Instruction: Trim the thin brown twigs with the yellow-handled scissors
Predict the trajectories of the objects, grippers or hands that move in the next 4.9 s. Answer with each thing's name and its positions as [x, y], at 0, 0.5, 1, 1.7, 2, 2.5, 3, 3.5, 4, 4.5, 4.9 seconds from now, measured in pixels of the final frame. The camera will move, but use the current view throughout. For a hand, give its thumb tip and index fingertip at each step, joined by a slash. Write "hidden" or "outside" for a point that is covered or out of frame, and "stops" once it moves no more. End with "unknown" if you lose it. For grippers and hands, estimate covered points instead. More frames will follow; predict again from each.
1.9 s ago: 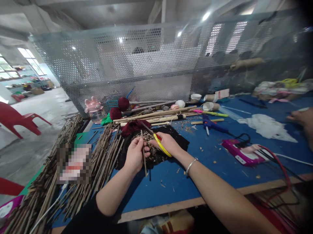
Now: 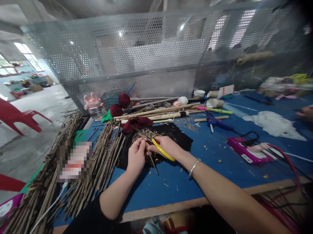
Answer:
thin brown twig: [151, 157] [149, 155] [149, 155] [149, 155] [148, 155] [149, 155] [148, 155] [147, 154] [147, 154] [146, 155] [143, 151]
left hand: [147, 140]/[147, 140] [148, 141]/[150, 142] [149, 142]/[152, 143] [147, 141]/[150, 142] [146, 140]/[150, 143] [145, 141]/[149, 144] [144, 140]/[148, 144] [145, 140]/[148, 143] [146, 141]/[147, 147] [145, 139]/[147, 141] [139, 139]/[144, 140]

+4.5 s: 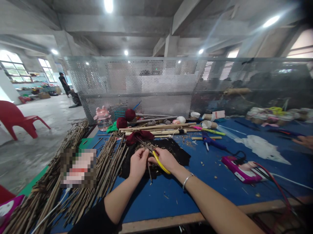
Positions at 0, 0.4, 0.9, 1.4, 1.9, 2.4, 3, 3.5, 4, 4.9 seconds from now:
yellow-handled scissors: [154, 153] [153, 152] [154, 152] [154, 153] [154, 153] [154, 154] [154, 154] [153, 153] [150, 144] [150, 152]
thin brown twig: [148, 165] [146, 161] [148, 163] [149, 163] [152, 163] [152, 163] [153, 163] [151, 163] [144, 151] [146, 157]
left hand: [149, 150]/[150, 152] [143, 149]/[147, 151] [149, 151]/[150, 150] [150, 151]/[150, 149] [151, 151]/[152, 152] [150, 151]/[150, 149] [152, 152]/[152, 151] [150, 151]/[149, 148] [142, 142]/[145, 142] [147, 150]/[145, 146]
right hand: [148, 159]/[155, 157] [148, 159]/[155, 156] [148, 160]/[154, 151] [147, 160]/[153, 154] [147, 161]/[153, 153] [147, 162]/[154, 155] [146, 162]/[154, 154] [147, 159]/[154, 156] [144, 152]/[149, 147] [143, 158]/[150, 150]

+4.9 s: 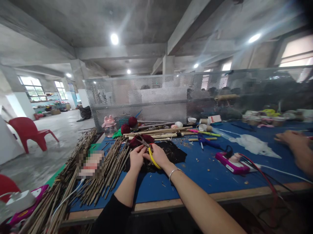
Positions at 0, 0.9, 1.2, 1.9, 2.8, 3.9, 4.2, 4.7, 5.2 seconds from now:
thin brown twig: [146, 153] [148, 158] stops
left hand: [146, 147]/[146, 144] [148, 147]/[148, 146] [149, 148]/[149, 147] [151, 150]/[151, 151] [151, 151]/[151, 151] [149, 151]/[149, 152] [151, 152]/[151, 150] [153, 154]/[153, 153] [152, 153]/[151, 151]
right hand: [143, 154]/[150, 148] [147, 154]/[152, 154] [148, 155]/[154, 155] [148, 158]/[154, 153] [147, 158]/[155, 154] [147, 160]/[155, 155] [148, 157]/[155, 154] [148, 158]/[155, 153] [148, 157]/[156, 156]

